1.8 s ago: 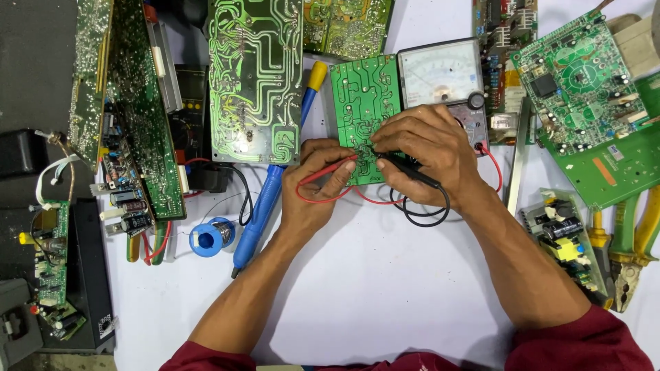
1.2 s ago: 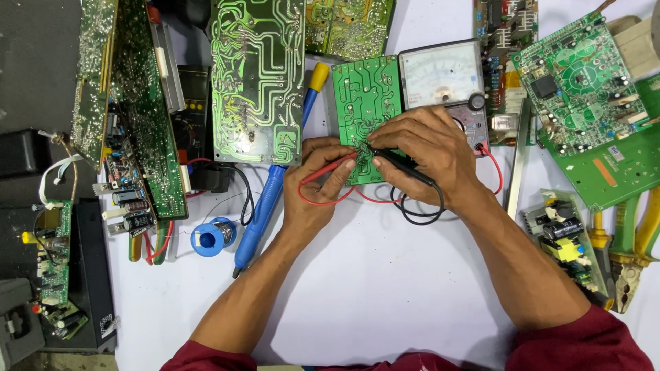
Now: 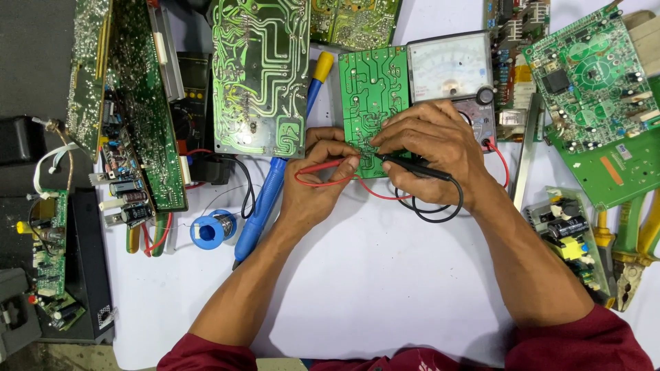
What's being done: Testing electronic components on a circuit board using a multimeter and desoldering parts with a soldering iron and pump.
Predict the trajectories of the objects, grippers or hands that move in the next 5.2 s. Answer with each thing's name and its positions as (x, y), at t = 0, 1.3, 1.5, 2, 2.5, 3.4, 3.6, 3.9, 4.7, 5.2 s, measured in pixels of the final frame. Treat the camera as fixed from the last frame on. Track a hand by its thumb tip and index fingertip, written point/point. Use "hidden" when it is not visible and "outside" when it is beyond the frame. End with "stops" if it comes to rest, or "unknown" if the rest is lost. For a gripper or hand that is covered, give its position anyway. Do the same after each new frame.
red multimeter probe: (325, 165) (317, 161) (316, 161) (321, 160) (324, 163) (326, 150) (325, 149) (327, 149) (336, 172) (345, 167)
black multimeter probe: (417, 167) (416, 164) (413, 162) (418, 164) (417, 170) (411, 164) (409, 163) (409, 160) (427, 169) (431, 166)
small green circuit board: (376, 111) (376, 109) (377, 109) (376, 109) (377, 113) (378, 112) (376, 112) (379, 111) (373, 122) (365, 120)
left hand: (355, 159)/(354, 152) (349, 154)/(349, 155) (349, 154)/(348, 152) (351, 151)/(349, 147) (357, 157)/(355, 150) (358, 142)/(355, 139) (355, 137)/(356, 138) (356, 138)/(358, 139) (360, 150)/(359, 146) (369, 157)/(366, 151)
right hand: (382, 161)/(382, 158) (379, 161)/(379, 158) (377, 159)/(376, 154) (381, 158)/(382, 153) (381, 164)/(382, 157) (383, 151)/(385, 148) (383, 148)/(382, 144) (382, 143)/(385, 142) (393, 151)/(400, 153) (391, 151)/(398, 153)

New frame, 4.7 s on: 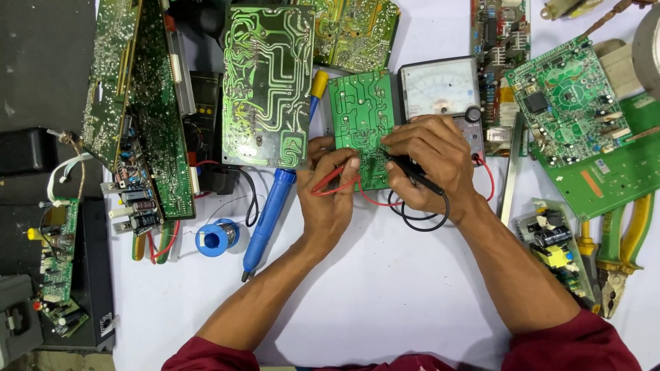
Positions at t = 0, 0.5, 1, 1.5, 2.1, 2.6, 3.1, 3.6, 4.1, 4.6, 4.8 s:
red multimeter probe: (331, 176) (339, 172) (340, 172) (341, 172) (348, 172) stops
black multimeter probe: (415, 173) (418, 170) (419, 169) (423, 166) (421, 170) (417, 168) (419, 169) (425, 178) (428, 178) (431, 177) (426, 174)
left hand: (353, 156)/(353, 153) (362, 163)/(359, 157) (365, 163)/(364, 159) (363, 165)/(364, 161) (373, 166)/(372, 159) (375, 164)/(373, 158) (370, 164)/(370, 159) (377, 166)/(376, 159) stops
right hand: (384, 157)/(390, 159) (382, 157)/(388, 159) (385, 160)/(389, 162) (386, 158)/(390, 160) (385, 159)/(390, 158) (382, 157)/(387, 157) (386, 155)/(392, 155) (390, 160)/(402, 165) (397, 159)/(410, 165) (396, 158)/(409, 169) (394, 153)/(405, 164)

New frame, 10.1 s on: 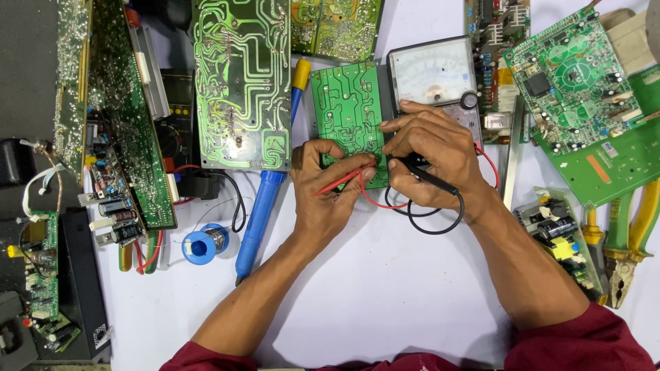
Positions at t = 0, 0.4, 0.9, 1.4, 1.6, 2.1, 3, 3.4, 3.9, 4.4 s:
red multimeter probe: (343, 179) (333, 179) (332, 178) (335, 177) (335, 176) (333, 174) (327, 176) stops
black multimeter probe: (427, 177) (421, 181) (424, 176) (419, 177) (417, 180) (413, 177) (402, 178) stops
left hand: (368, 171)/(370, 161) (361, 169)/(363, 163) (359, 167)/(361, 159) (362, 167)/(362, 158) (362, 167)/(362, 158) (357, 163)/(356, 156) (354, 163)/(354, 154) (351, 159)/(351, 152) (356, 160)/(352, 153) (350, 161)/(350, 154)
right hand: (386, 155)/(397, 164) (379, 164)/(391, 170) (382, 161)/(392, 166) (380, 158)/(390, 164) (377, 162)/(388, 164) (372, 161)/(382, 163) (366, 164)/(372, 159) (365, 167)/(373, 165) stops

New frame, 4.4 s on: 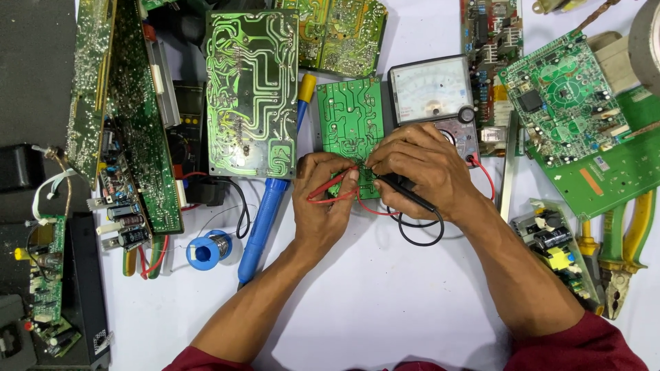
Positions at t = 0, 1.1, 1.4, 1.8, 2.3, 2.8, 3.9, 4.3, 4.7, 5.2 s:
red multimeter probe: (329, 183) (326, 182) (324, 178) (324, 179) (323, 181) (324, 180) (322, 182) (319, 182) stops
left hand: (353, 172)/(353, 165) (351, 168)/(351, 161) (345, 166)/(345, 158) (345, 168)/(347, 158) (347, 167)/(347, 159) (348, 167)/(348, 160) (344, 167)/(348, 160) (340, 163)/(341, 158) (340, 167)/(341, 164) (340, 169)/(343, 170)
right hand: (370, 179)/(377, 176) (370, 177)/(376, 174) (370, 170)/(374, 168) (374, 169)/(374, 166) (370, 173)/(372, 170) (369, 173)/(373, 170) (369, 171)/(368, 165) (369, 165)/(370, 160) (366, 169)/(368, 166) (360, 176)/(363, 170)

